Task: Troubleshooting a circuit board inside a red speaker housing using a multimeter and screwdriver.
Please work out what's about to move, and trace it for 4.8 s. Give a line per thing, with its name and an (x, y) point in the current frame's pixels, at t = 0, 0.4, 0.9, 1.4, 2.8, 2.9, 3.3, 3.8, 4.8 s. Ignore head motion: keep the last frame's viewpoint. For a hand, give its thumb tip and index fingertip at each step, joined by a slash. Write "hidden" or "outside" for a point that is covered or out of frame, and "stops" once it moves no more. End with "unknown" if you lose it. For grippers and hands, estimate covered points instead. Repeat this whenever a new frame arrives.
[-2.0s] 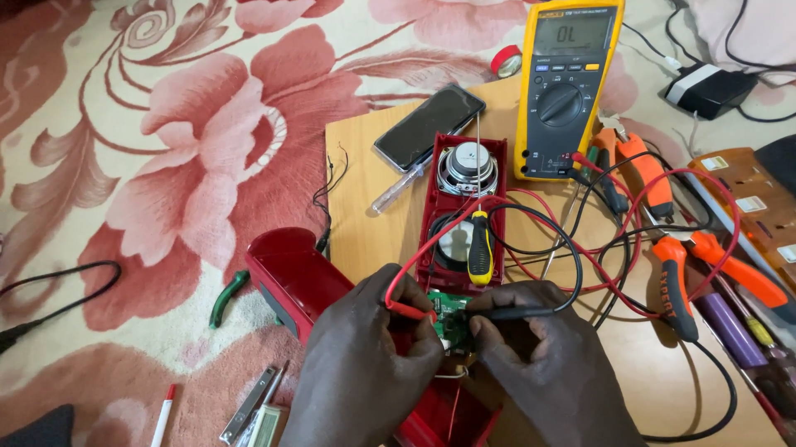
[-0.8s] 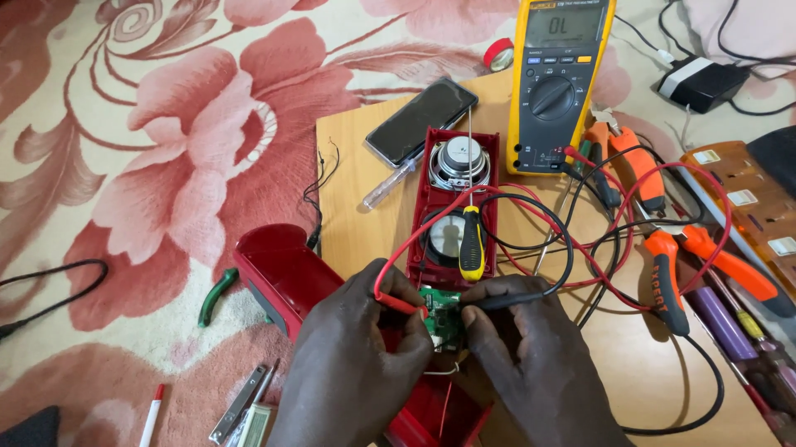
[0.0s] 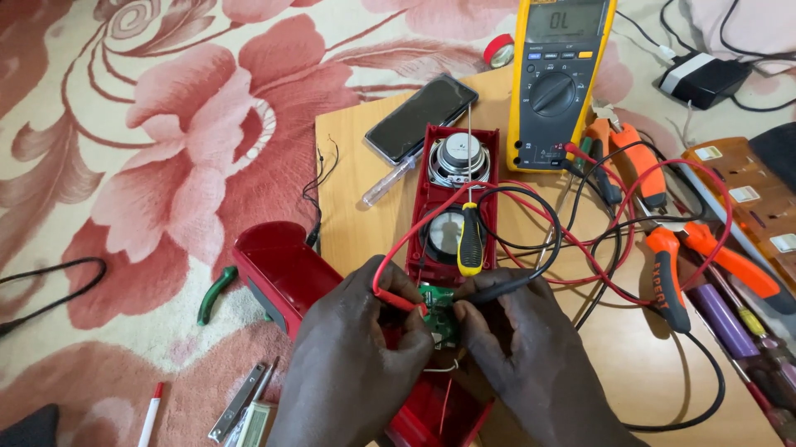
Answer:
black multimeter probe: (494, 292) (494, 291) (512, 295) (522, 309) (519, 302) stops
left hand: (410, 324)/(411, 313) (411, 324)/(407, 320) (410, 321)/(408, 315) (418, 313)/(423, 311) (428, 309)/(424, 298) stops
right hand: (466, 312)/(460, 294) (465, 315)/(463, 294) (481, 308)/(479, 294) (492, 314)/(492, 301) stops

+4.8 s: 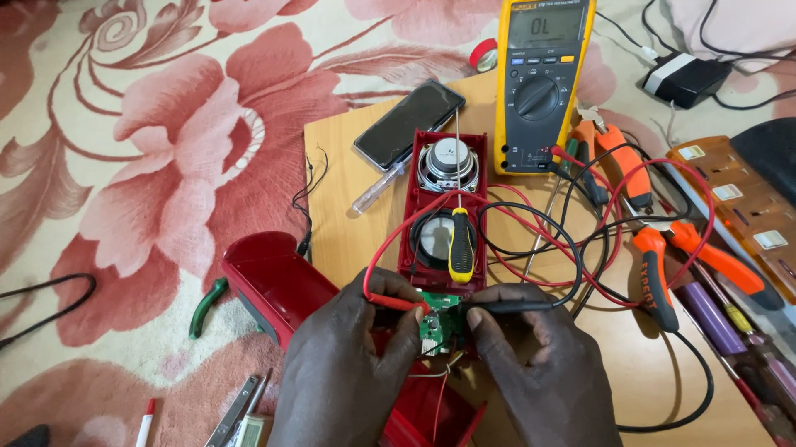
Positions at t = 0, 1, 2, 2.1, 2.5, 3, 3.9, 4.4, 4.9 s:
red multimeter probe: (396, 302) (388, 299) (502, 312) (541, 326) (663, 287) (670, 250) (631, 287) (618, 289) (613, 295)
black multimeter probe: (509, 305) (510, 306) (564, 326) (613, 300) (635, 336) (632, 340) (618, 346) (607, 347) (604, 347)
red speaker housing with drivers: (444, 240) (444, 240) (444, 240) (444, 240) (444, 240) (442, 258) (421, 301) (418, 318) (421, 327)
red speaker cover shell: (321, 319) (321, 319) (321, 319) (321, 319) (321, 319) (321, 319) (305, 362) (303, 368) (291, 377)
green circuit board: (440, 320) (437, 321) (452, 332) (439, 325) (437, 326) (429, 346) (398, 402) (392, 419) (398, 436)
yellow and black screwdriver: (460, 220) (460, 220) (460, 220) (460, 220) (460, 220) (460, 220) (441, 281) (434, 297) (439, 307)
left hand: (414, 317)/(410, 306) (409, 313)/(405, 302) (482, 336)/(463, 311) (455, 320)/(430, 298) (397, 309)/(399, 312) (371, 337)/(395, 320) (352, 383)/(374, 366) (347, 413)/(366, 380) (355, 397)/(371, 378)
right hand: (478, 317)/(478, 304) (476, 317)/(476, 303) (515, 302)/(528, 344) (584, 281)/(560, 287) (703, 222)/(662, 233) (651, 222)/(657, 239) (643, 225)/(612, 245) (633, 229)/(602, 247) (626, 229)/(593, 246)

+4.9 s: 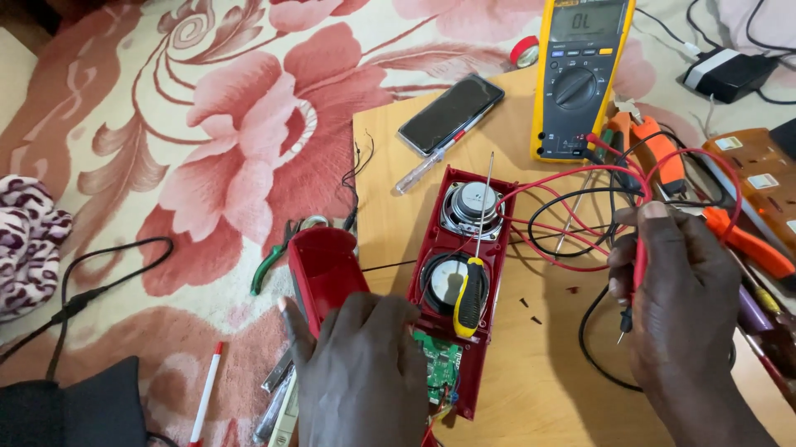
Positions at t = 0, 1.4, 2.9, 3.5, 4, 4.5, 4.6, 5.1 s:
red multimeter probe: (639, 264) (562, 270) (506, 244) (420, 217) (407, 225) (414, 195) (419, 196) (443, 197)
black multimeter probe: (628, 312) (586, 304) (568, 295) (578, 280) (560, 246) (580, 243) (582, 243) (615, 234)
red speaker housing with drivers: (459, 286) (467, 285) (467, 285) (467, 285) (467, 285) (470, 287) (470, 287) (483, 280)
red speaker cover shell: (341, 325) (360, 329) stops
yellow and black screwdriver: (474, 269) (474, 269) (474, 269) (474, 269) (474, 269) (474, 269) (481, 272) (500, 272)
left hand: (398, 343)/(412, 328) (428, 281)/(425, 237) (499, 270)/(493, 246) (431, 219)/(430, 226) (436, 228)/(422, 236) (435, 202)/(437, 219) (441, 231)/(439, 230) (447, 217)/(449, 229)
right hand: (655, 203)/(622, 220) (593, 224)/(551, 236) (540, 238)/(518, 244) (676, 199)/(564, 259) (542, 242)/(531, 233) (566, 235)/(555, 230) (570, 235)/(556, 230) (601, 223)/(589, 222)

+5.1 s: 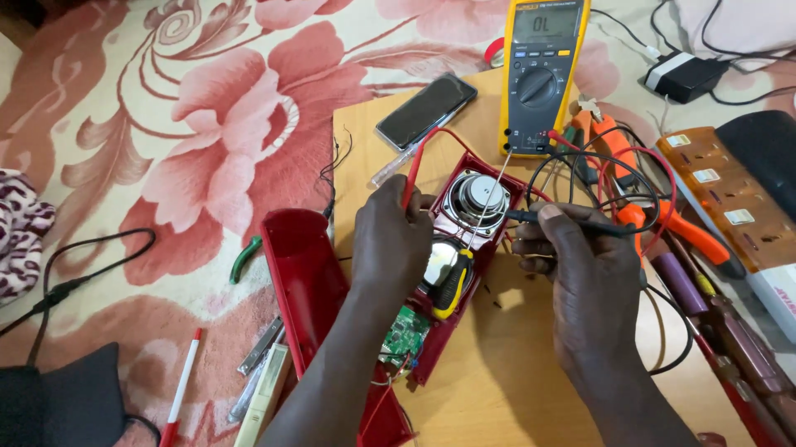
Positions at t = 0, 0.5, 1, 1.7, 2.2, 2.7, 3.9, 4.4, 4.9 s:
red multimeter probe: (409, 189) (426, 189) (436, 173) (489, 213) (428, 239) (423, 241) (553, 253) (653, 225) (749, 268)
black multimeter probe: (562, 222) (575, 218) (596, 216) (637, 204) (616, 229) (574, 236) (578, 228) (700, 233) (775, 275)
red speaker housing with drivers: (445, 267) (446, 264) (454, 264) (470, 265) (455, 263) (455, 263) (449, 257) (445, 256) (439, 264)
green circuit board: (404, 335) (391, 314) (404, 314) hidden hidden hidden (379, 295) stops
yellow and black screwdriver: (461, 260) (459, 258) (461, 255) (484, 252) (445, 216) stops
left hand: (414, 208)/(415, 219) (434, 210)/(436, 212) (483, 188)/(443, 204) (511, 294)/(477, 249) (425, 202)/(458, 258) (442, 248)/(441, 229) (529, 263)/(516, 273) (529, 251)/(502, 232) (480, 240)/(466, 233)
right hand: (549, 212)/(540, 211) (564, 207)/(552, 206) (590, 202)/(566, 206) (641, 184)/(604, 196) (617, 211)/(584, 213) (553, 239)/(547, 225) (589, 213)/(543, 221) (752, 163)/(704, 186) outside

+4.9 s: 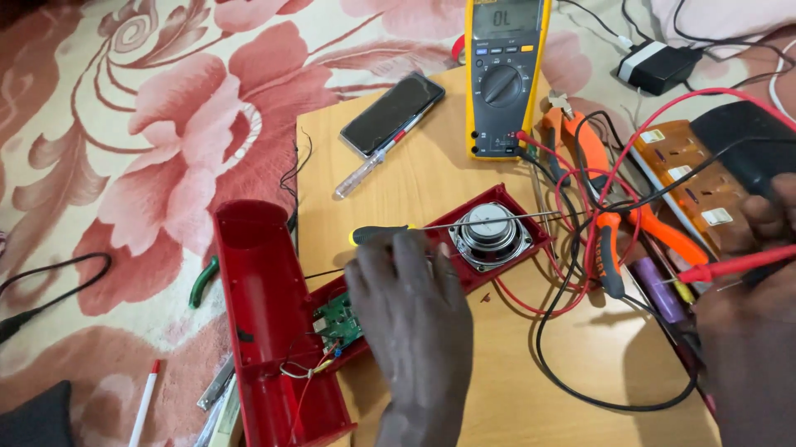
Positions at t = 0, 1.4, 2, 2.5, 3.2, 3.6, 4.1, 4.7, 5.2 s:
red multimeter probe: (734, 264) (693, 246) (689, 246) (683, 244) (533, 268) (410, 257) (298, 262) (314, 272) (287, 264)
black multimeter probe: (761, 272) (725, 259) (720, 258) (716, 256) (557, 288) (500, 297) (445, 285) (438, 308) (451, 298)
red speaker housing with drivers: (404, 279) (416, 274) (415, 273) (412, 272) (393, 274) (393, 274) (393, 274) (409, 275) (422, 271)
yellow and black screwdriver: (407, 230) (413, 204) (431, 172) (425, 150) stops
left hand: (448, 251)/(431, 245) (532, 270)/(546, 217) (541, 252)/(496, 198) (505, 247)/(484, 210) (525, 296)/(516, 262) (420, 274)/(428, 277) (311, 248)/(312, 303) (321, 258)/(327, 299) (303, 256)/(284, 313)
right hand: (791, 203)/(789, 189) (785, 180)/(756, 213) (778, 181)/(746, 213) (769, 176)/(735, 210) (545, 216)/(498, 246) (526, 232)/(459, 253) (422, 297)/(406, 276) (430, 315)/(405, 300) (425, 325)/(423, 294)

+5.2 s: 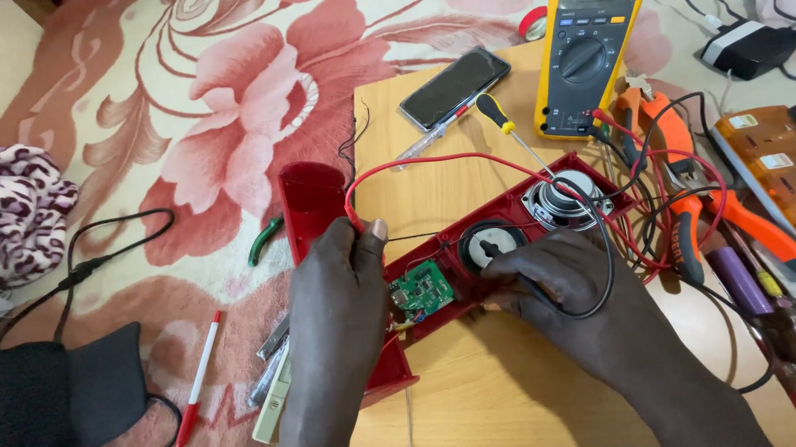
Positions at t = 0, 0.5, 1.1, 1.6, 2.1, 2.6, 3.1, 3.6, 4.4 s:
red multimeter probe: (361, 231) (381, 254) (352, 247) (373, 253) (382, 245) (382, 248) (393, 254) (418, 254) (404, 251)
black multimeter probe: (519, 278) (525, 274) (505, 290) (505, 275) (519, 263) (520, 261) (510, 273) (504, 271) (495, 272)
left hand: (375, 224)/(356, 277) (395, 241)/(366, 292) (370, 241)/(335, 289) (393, 244)/(351, 287) (403, 243)/(361, 284) (399, 245)/(370, 276) (403, 260)/(388, 266) (431, 261)/(430, 267) (422, 259)/(422, 264)
right hand: (489, 303)/(490, 271) (488, 290)/(494, 272) (478, 287)/(463, 256) (481, 285)/(467, 265) (496, 271)/(482, 280) (495, 267)/(480, 268) (482, 279)/(476, 277) (477, 278)/(472, 269) (472, 281)/(470, 265)

